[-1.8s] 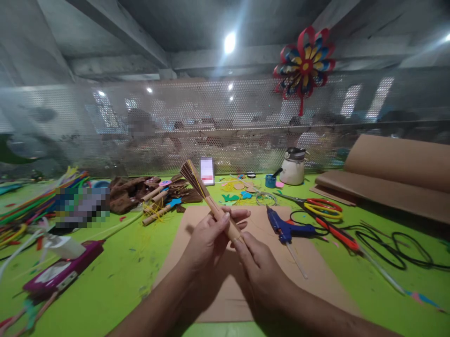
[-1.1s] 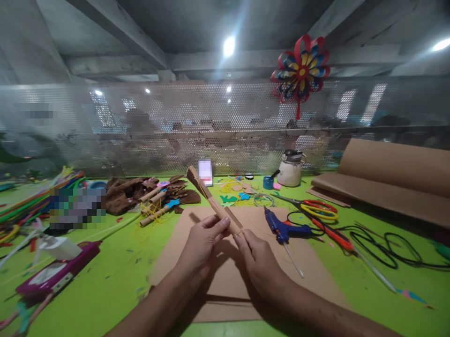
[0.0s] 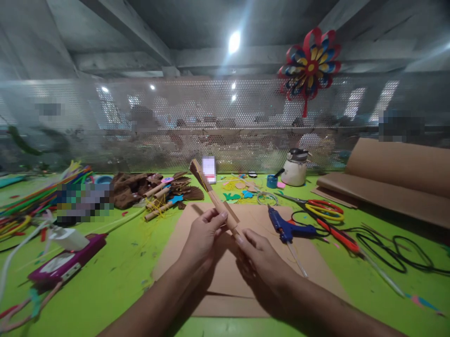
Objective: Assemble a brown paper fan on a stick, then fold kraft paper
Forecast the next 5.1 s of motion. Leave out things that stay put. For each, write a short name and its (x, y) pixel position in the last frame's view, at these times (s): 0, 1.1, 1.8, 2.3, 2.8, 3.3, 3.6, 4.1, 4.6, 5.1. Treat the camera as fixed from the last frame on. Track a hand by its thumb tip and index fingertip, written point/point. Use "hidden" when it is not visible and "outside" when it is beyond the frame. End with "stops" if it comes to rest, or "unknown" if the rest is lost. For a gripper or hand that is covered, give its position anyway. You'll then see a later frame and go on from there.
left hand: (230, 214)/(229, 211) (226, 209)/(228, 207) (226, 209)/(232, 206) (228, 210)/(232, 206) (228, 209)/(233, 206) (232, 212)/(236, 208) (231, 212)/(234, 208) (220, 206)/(228, 205) (225, 210)/(230, 208) (226, 208)/(229, 207)
right hand: (236, 238)/(235, 249) (244, 231)/(242, 244) (243, 230)/(244, 240) (242, 234)/(235, 242) (238, 237)/(235, 240) (241, 235)/(235, 239) (243, 235)/(237, 240) (241, 241)/(236, 246) (240, 238)/(233, 245) (235, 238)/(237, 251)

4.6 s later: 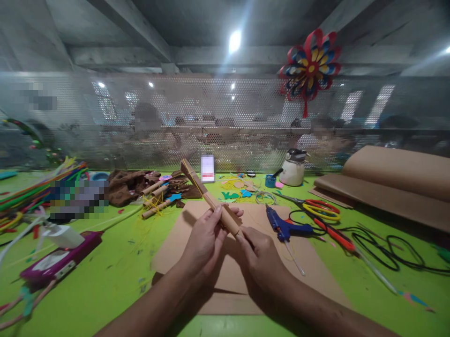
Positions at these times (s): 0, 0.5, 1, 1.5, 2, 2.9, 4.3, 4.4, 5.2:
brown paper fan on a stick: (212, 201) (215, 201) (214, 198) (218, 199) (219, 198) (224, 203) (235, 216) (237, 219) (240, 219)
left hand: (224, 208)/(229, 207) (225, 206)/(228, 205) (231, 210)/(229, 206) (232, 211)/(230, 202) (235, 213)/(233, 205) (234, 214)/(236, 210) (241, 225)/(242, 230) (243, 225)/(243, 231) (244, 226)/(249, 230)
right hand: (238, 236)/(232, 243) (234, 236)/(235, 249) (232, 237)/(238, 253) (236, 241)/(229, 235) (238, 241)/(236, 244) (243, 230)/(242, 235) (290, 231)/(286, 236) (292, 233)/(289, 243) (290, 238)/(288, 249)

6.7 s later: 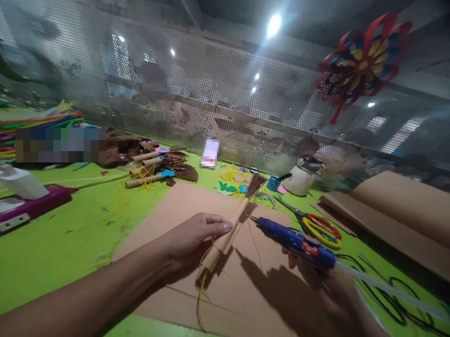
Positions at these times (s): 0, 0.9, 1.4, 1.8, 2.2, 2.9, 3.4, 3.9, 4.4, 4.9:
blue hot glue gun: (298, 244) (288, 255) (286, 259) (289, 251) (292, 252) (294, 251) (294, 251) (291, 252) (289, 253) (286, 258)
left hand: (236, 228)/(237, 236) (235, 227)/(235, 236) (236, 228)/(234, 236) (237, 225)/(235, 233) (236, 226)/(233, 232) (235, 228)/(234, 231) (235, 227)/(233, 232) (234, 228)/(231, 236) (233, 228)/(225, 239) (238, 229)/(232, 236)
right hand: (295, 255)/(290, 260) (291, 255)/(280, 253) (287, 262)/(281, 253) (292, 266)/(286, 250) (293, 267)/(287, 247) (291, 261)/(286, 257) (295, 260)/(284, 251) (289, 261)/(281, 253) (295, 259)/(284, 250) unknown

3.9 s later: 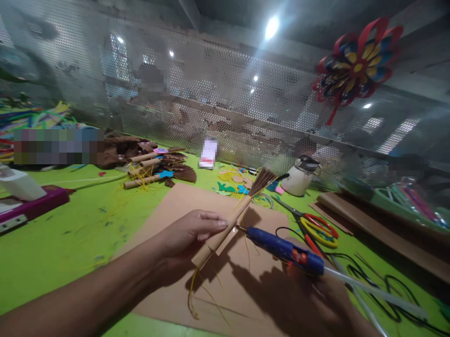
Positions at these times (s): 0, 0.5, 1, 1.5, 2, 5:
blue hot glue gun: (287, 251) (284, 252) (282, 257) (279, 262) (282, 266) hidden

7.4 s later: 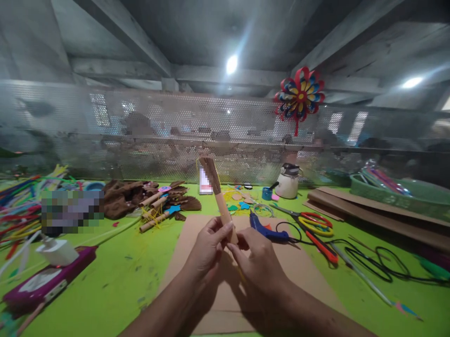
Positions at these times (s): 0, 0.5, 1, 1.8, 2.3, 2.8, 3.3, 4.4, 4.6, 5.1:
brown paper fan on a stick: (221, 205) (222, 211) (227, 211) (230, 216) (229, 216) (226, 212) (210, 210) (204, 213) (204, 213) (211, 214)
left hand: (234, 224)/(231, 223) (233, 223)/(232, 223) (238, 228)/(237, 226) (237, 228)/(239, 223) (237, 229)/(238, 231) (236, 227)/(231, 231) (218, 214)/(220, 219) (210, 213)/(213, 218) (210, 213)/(213, 219) (220, 215)/(220, 220)
right hand: (232, 246)/(233, 247) (233, 248)/(232, 251) (233, 246)/(232, 249) (232, 245)/(232, 252) (239, 238)/(234, 250) (238, 243)/(234, 257) (228, 273)/(228, 266) (237, 258)/(237, 266) (245, 246)/(242, 245) (238, 251)/(238, 261)

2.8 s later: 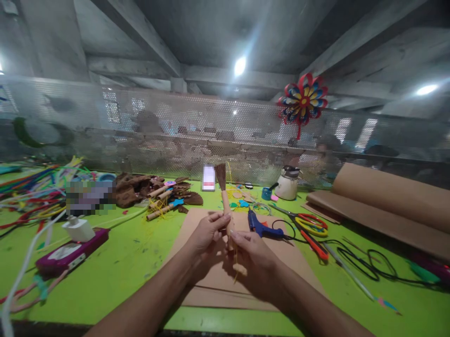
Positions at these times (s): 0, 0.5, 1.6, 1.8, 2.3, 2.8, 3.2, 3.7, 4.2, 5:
brown paper fan on a stick: (226, 204) (211, 202) (205, 205) (206, 205) (212, 206) (213, 205) (217, 207) (222, 203) (240, 206) (247, 211)
left hand: (234, 218)/(228, 222) (218, 207)/(220, 211) (211, 205)/(213, 211) (211, 205)/(213, 211) (220, 207)/(220, 213) (223, 210)/(219, 218) (227, 212)/(220, 220) (229, 215)/(222, 220) (235, 228)/(229, 229) (235, 231)/(230, 231)
right hand: (234, 231)/(230, 244) (224, 257)/(225, 252) (232, 245)/(232, 252) (240, 235)/(237, 234) (234, 240)/(234, 249) (222, 260)/(227, 264) (229, 268)/(228, 270) (230, 267)/(233, 273) (251, 211)/(252, 218) (258, 209)/(260, 215)

